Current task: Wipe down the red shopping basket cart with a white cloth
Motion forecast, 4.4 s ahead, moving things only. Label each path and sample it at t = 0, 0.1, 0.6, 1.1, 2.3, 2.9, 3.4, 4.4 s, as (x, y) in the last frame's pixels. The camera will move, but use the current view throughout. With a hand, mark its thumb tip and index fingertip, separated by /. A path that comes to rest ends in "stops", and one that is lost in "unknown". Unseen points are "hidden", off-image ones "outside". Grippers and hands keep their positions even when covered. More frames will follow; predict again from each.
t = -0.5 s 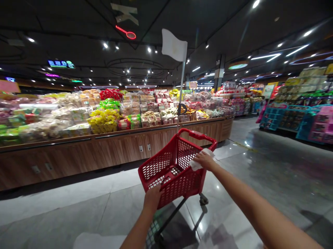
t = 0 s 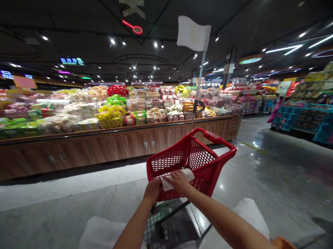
red shopping cart: (185, 166) (184, 167) (183, 170) (184, 169) (182, 173) (183, 170) (181, 170) (179, 169)
white cloth: (176, 180) (173, 181) (210, 167) (172, 180) (200, 171) (166, 184) (210, 164) (222, 157)
right hand: (171, 183)/(164, 177) (166, 184)/(160, 178) (207, 171)/(200, 166) (167, 181)/(165, 180) (194, 174)/(188, 170) (159, 185)/(153, 180) (206, 169)/(199, 163) (225, 160)/(217, 156)

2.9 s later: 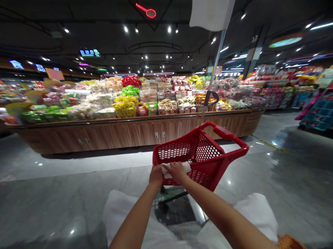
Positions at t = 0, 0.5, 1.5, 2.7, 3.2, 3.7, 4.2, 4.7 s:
red shopping cart: (191, 160) (190, 159) (188, 158) (172, 146) (169, 149) (169, 149) (169, 149) (170, 155)
white cloth: (175, 169) (220, 156) (234, 150) (187, 143) (183, 144) (185, 143) (187, 142) (189, 145)
right hand: (169, 170)/(163, 165) (215, 160)/(209, 154) (237, 154)/(229, 149) (192, 146)/(186, 142) (182, 144)/(183, 140) (183, 144)/(182, 138) (187, 142)/(185, 138) (190, 143)/(189, 142)

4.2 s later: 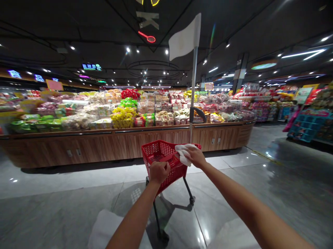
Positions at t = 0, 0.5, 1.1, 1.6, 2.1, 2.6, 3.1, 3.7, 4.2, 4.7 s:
red shopping cart: (167, 160) (168, 167) (166, 166) (172, 164) (170, 163) (170, 165) (172, 169) (172, 170) (176, 171) (173, 172)
white cloth: (184, 154) (186, 157) (190, 165) (196, 156) (177, 160) (161, 165) (165, 169) (187, 170) (177, 170) (188, 175)
left hand: (167, 163)/(166, 168) (157, 164)/(156, 168) (185, 156)/(182, 152) (180, 158)/(179, 162) (163, 155)/(161, 150) (157, 163)/(152, 153) (154, 165)/(156, 160) (151, 165)/(154, 158) (165, 167)/(164, 168) (160, 168)/(158, 167)
right hand: (184, 154)/(182, 149) (188, 154)/(186, 153) (196, 167)/(188, 162) (198, 159)/(193, 153) (180, 163)/(177, 158) (165, 167)/(161, 163) (163, 170)/(161, 163) (185, 170)/(180, 166) (175, 172)/(170, 164) (187, 175)/(184, 172)

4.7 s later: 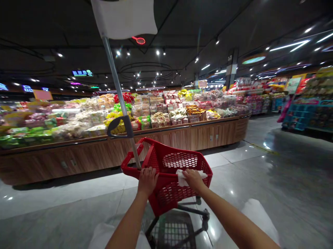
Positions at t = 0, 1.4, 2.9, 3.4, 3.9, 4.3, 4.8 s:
white cloth: (187, 177) (169, 176) (200, 177) (177, 179) (182, 177) (185, 179) (178, 177)
right hand: (186, 177)/(183, 175) (168, 178)/(164, 169) (198, 178)/(195, 171) (176, 178)/(174, 174) (181, 179)/(175, 170) (183, 179)/(180, 174) (176, 177)/(171, 169)

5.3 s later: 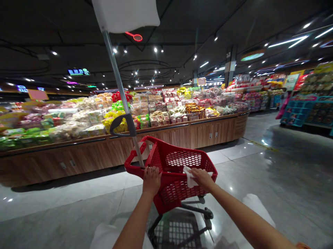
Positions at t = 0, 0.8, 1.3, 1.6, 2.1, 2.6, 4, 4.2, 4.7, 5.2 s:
red shopping cart: (174, 173) (176, 172) (180, 170) (178, 171) (177, 169) (175, 171) (166, 165) stops
white cloth: (193, 177) (196, 177) (173, 173) (181, 176) (198, 177) (188, 177) (189, 190) (188, 192) (188, 192) (184, 192)
left hand: (160, 172)/(159, 171) (162, 171)/(161, 170) (164, 168)/(164, 166) (162, 170)/(162, 169) (162, 166)/(161, 166) (158, 168)/(158, 166) (178, 179)/(179, 183) (178, 180)/(178, 185) (178, 185)/(177, 187) (173, 181)/(176, 186)
right hand: (192, 177)/(188, 171) (195, 179)/(189, 171) (174, 172)/(167, 165) (180, 176)/(177, 172) (195, 177)/(190, 169) (190, 178)/(184, 172) (192, 196)/(183, 186) (195, 199)/(181, 185) (190, 202)/(185, 202) (183, 203)/(179, 188)

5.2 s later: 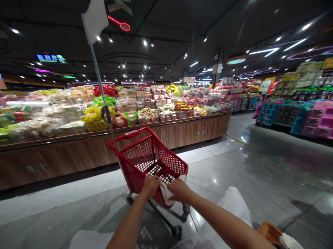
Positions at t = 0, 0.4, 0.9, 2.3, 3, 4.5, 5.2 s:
red shopping cart: (152, 165) (152, 168) (150, 168) (149, 165) (146, 163) (158, 163) (167, 160)
white cloth: (171, 190) (182, 182) (177, 187) (174, 189) (157, 187) (171, 185) (174, 184)
left hand: (160, 180)/(163, 185) (163, 183)/(162, 189) (159, 184)/(159, 188) (168, 186)/(169, 181) (151, 191)/(151, 176) (154, 191)/(156, 189) (166, 199)/(163, 188)
right hand: (170, 201)/(166, 187) (184, 185)/(179, 180) (168, 202)/(165, 193) (174, 195)/(169, 187) (159, 188)/(157, 182) (173, 186)/(165, 180) (176, 196)/(170, 186)

